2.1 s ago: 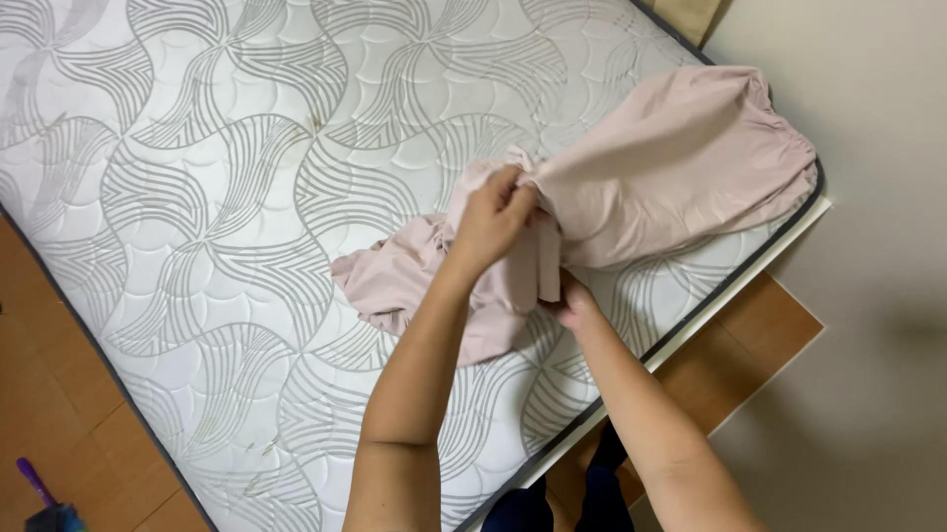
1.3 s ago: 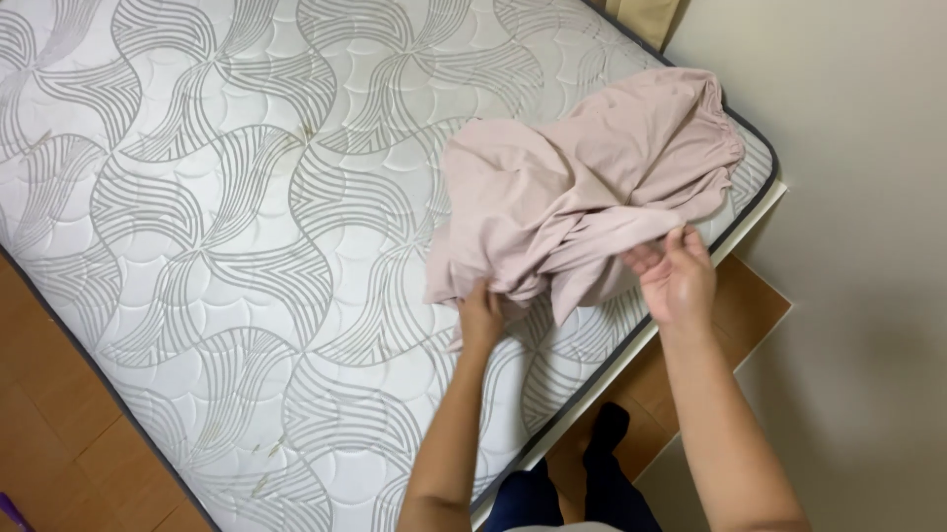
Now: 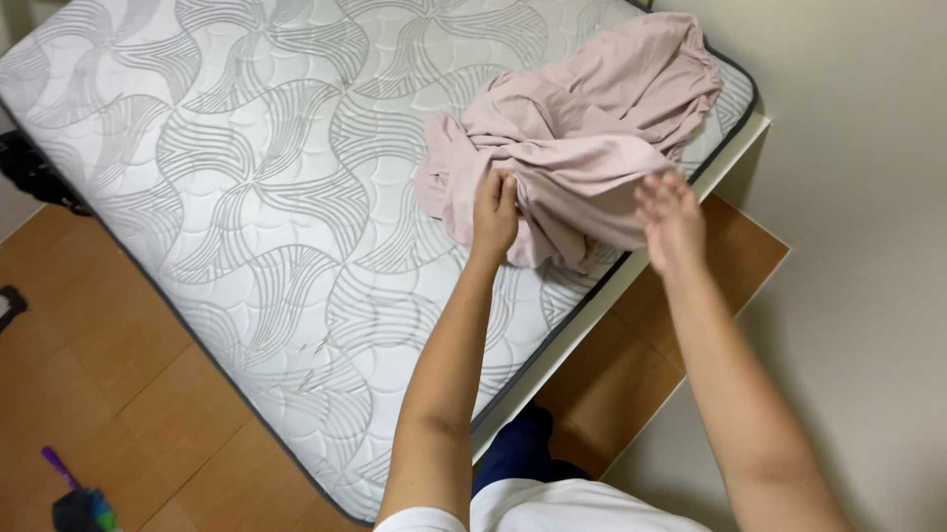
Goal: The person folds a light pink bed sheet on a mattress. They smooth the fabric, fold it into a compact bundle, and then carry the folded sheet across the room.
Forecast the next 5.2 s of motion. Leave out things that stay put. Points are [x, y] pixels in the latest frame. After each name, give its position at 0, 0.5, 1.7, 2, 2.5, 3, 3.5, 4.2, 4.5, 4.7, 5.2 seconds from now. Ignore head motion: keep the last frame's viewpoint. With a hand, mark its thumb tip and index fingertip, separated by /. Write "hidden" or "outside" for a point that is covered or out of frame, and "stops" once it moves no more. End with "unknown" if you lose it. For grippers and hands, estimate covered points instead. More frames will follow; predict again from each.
light pink fitted bed sheet: [570, 140] [545, 179] [353, 288] [314, 299] [344, 291] [319, 429] [444, 438] [419, 320] [489, 262] [520, 257] [552, 237]
left hand: [514, 178]/[521, 180] [478, 193]/[486, 191] [385, 382]/[384, 372] [373, 401]/[365, 389] [408, 386]/[413, 383] [506, 410]/[511, 370] [503, 432]/[501, 406] [456, 406]/[473, 385] [465, 424]/[460, 396] [474, 407]/[471, 398] [473, 401]/[480, 389]
right hand: [654, 198]/[663, 177] [513, 299]/[518, 292] [446, 352]/[428, 349] [479, 350]/[469, 337] [451, 387]/[445, 387] [590, 449]/[575, 406] [648, 443]/[636, 412] [582, 445]/[585, 429] [546, 453]/[557, 438] [543, 453]/[554, 435] [545, 457]/[579, 457]

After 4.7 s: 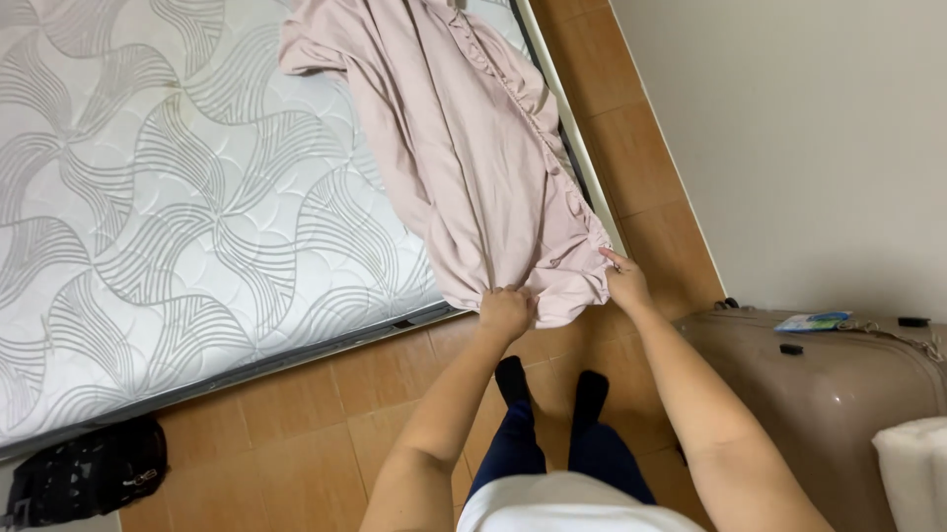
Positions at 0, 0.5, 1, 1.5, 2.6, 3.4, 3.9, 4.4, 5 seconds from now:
light pink fitted bed sheet: [444, 103] [439, 91] [433, 73] [447, 65] [393, 27] [393, 27] [393, 27] [393, 27] outside
left hand: [536, 298]/[526, 298] [528, 300]/[522, 288] [523, 292]/[520, 281] [517, 310]/[508, 292] [502, 200]/[502, 185] [476, 143]/[480, 131] [492, 177]/[488, 171] [448, 116]/[441, 119] [448, 89]/[445, 98]
right hand: [608, 268]/[599, 250] [610, 273]/[627, 244] [568, 235]/[577, 229] [579, 246]/[584, 221] [564, 201]/[547, 196] [541, 151]/[530, 150] [505, 135]/[504, 156] [470, 103]/[470, 113] [474, 42]/[477, 58]

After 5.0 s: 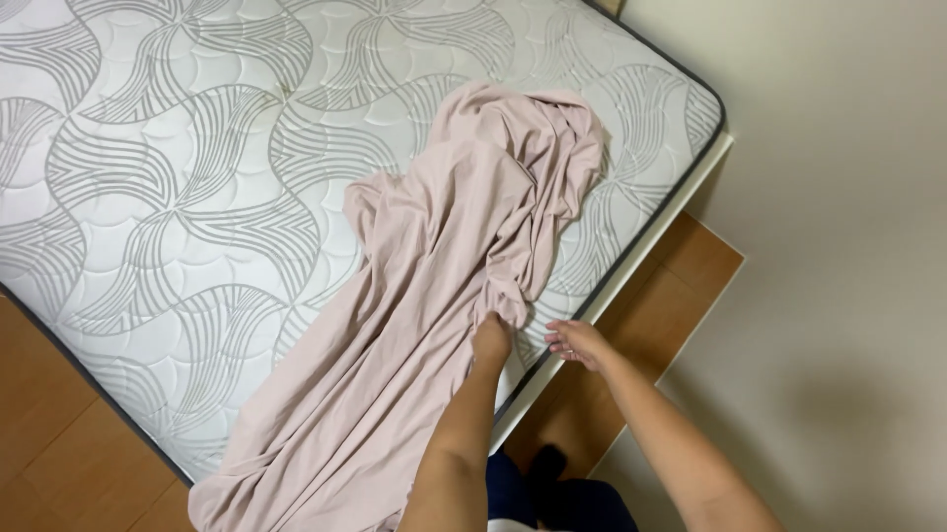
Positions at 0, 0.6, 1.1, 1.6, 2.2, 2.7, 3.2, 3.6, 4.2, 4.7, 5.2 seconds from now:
light pink fitted bed sheet: [429, 281] [528, 218] [583, 124] [591, 75] [586, 88] [583, 88] [573, 99] [552, 121] [537, 138] [510, 160] [490, 187]
left hand: [505, 320]/[500, 318] [602, 326]/[598, 330] [610, 133]/[600, 138] [628, 84]/[616, 96] [637, 63]/[632, 61] [669, 87]/[651, 101] [683, 96]/[675, 104] [675, 89]/[662, 100] [681, 102]/[672, 85] [669, 52]/[665, 49] [651, 75]/[653, 60]
right hand: [553, 321]/[546, 327] [686, 190]/[660, 202] [692, 146]/[677, 152] [710, 113]/[679, 131] [691, 113]/[671, 128] [709, 86]/[690, 99] [706, 99]/[702, 104] [701, 114]/[705, 108] [712, 113]/[700, 98] [680, 130]/[672, 133] [673, 147]/[680, 146]

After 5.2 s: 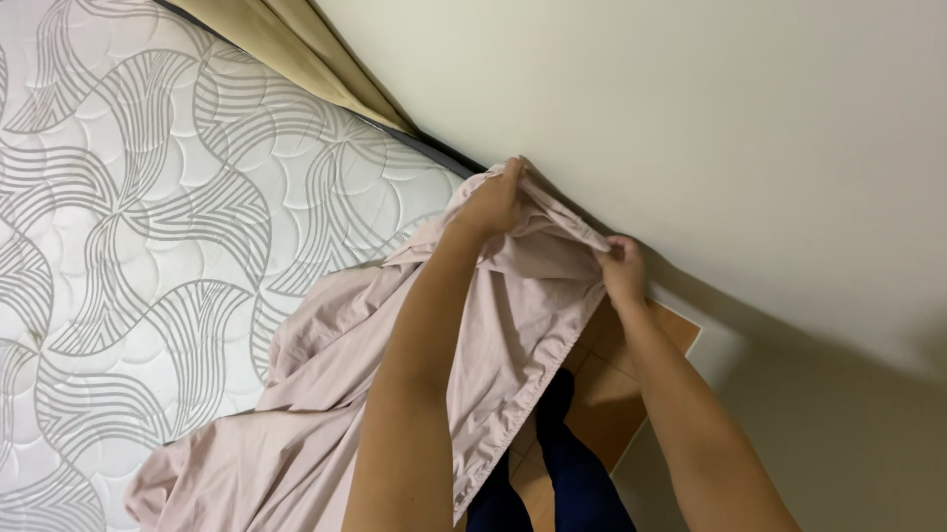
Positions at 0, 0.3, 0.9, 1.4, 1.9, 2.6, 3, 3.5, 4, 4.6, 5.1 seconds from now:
light pink fitted bed sheet: [333, 436] [329, 449] [344, 473] [330, 458] stops
left hand: [516, 205]/[517, 174] [522, 227]/[529, 216] [502, 195]/[507, 193] [458, 339]/[462, 331] [413, 475]/[414, 454] outside outside outside outside outside outside
right hand: [599, 248]/[610, 240] [603, 267]/[604, 262] [622, 255]/[616, 252] [566, 326]/[595, 288] [472, 436]/[464, 420] outside outside outside outside outside outside

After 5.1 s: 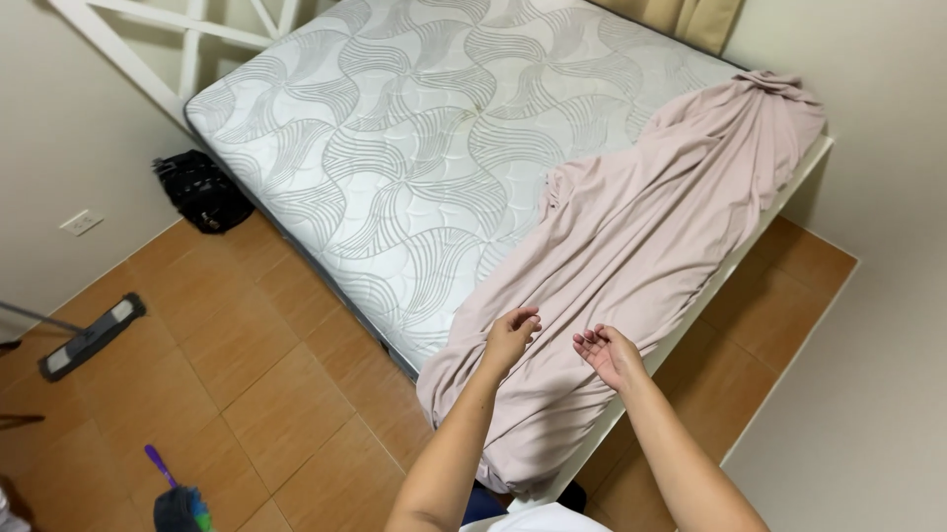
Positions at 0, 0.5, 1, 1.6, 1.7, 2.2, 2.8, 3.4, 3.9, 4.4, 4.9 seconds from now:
light pink fitted bed sheet: [621, 259] [621, 259] [621, 259] [674, 231] [675, 224] [705, 232] [702, 206] [663, 189] [640, 198] [609, 202] [596, 169]
left hand: [534, 319]/[539, 311] [535, 270]/[540, 264] [529, 258]/[533, 257] [542, 290]/[541, 284] [555, 290]/[555, 292] [592, 260]/[591, 262] [583, 223]/[592, 227] [556, 192]/[572, 216] [537, 171]/[547, 190] [522, 192]/[525, 197] [487, 125]/[506, 139]
right hand: [600, 326]/[598, 331] [587, 307]/[586, 304] [565, 295]/[563, 290] [577, 284]/[579, 282] [579, 275]/[581, 274] [622, 270]/[635, 280] [588, 245]/[608, 232] [586, 205]/[581, 200] [554, 199]/[547, 197] [518, 184]/[524, 191] [492, 162]/[497, 161]

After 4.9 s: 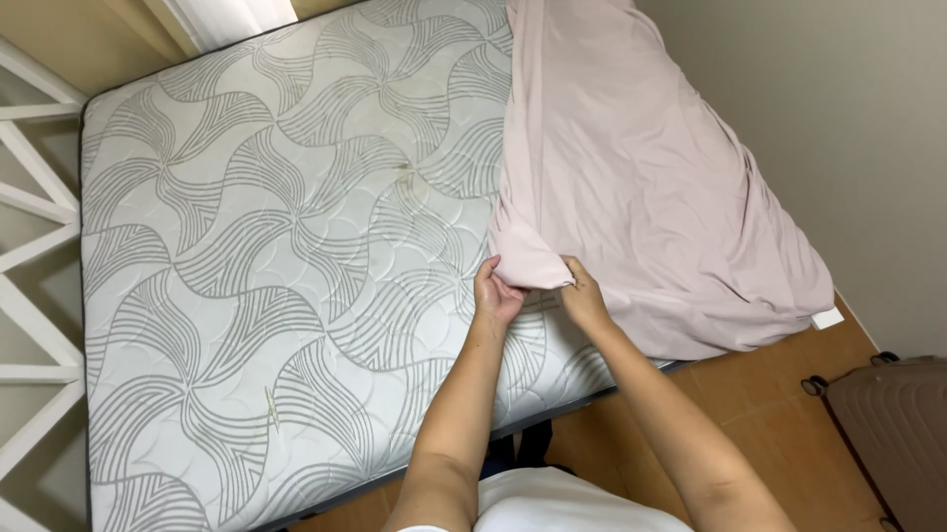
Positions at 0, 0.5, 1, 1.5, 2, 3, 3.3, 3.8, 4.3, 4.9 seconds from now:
light pink fitted bed sheet: [636, 177] [602, 174] [574, 203] [545, 221] [547, 219] [552, 209] [563, 214] [537, 228] [579, 242] [590, 245]
left hand: [495, 257]/[511, 246] [443, 264]/[463, 263] [410, 303]/[426, 303] [385, 319]/[401, 316] [360, 284]/[392, 282] [403, 293]/[412, 286] [436, 336]/[444, 327] [419, 336]/[440, 335] [450, 358]/[462, 348] [403, 352]/[403, 346]
right hand: [558, 274]/[547, 269] [521, 306]/[526, 302] [422, 340]/[437, 340] [398, 372]/[398, 359] [421, 366]/[417, 363] [446, 368]/[456, 370] [428, 384]/[437, 384] [503, 376]/[509, 368] [502, 436]/[507, 420] [464, 424]/[464, 414]

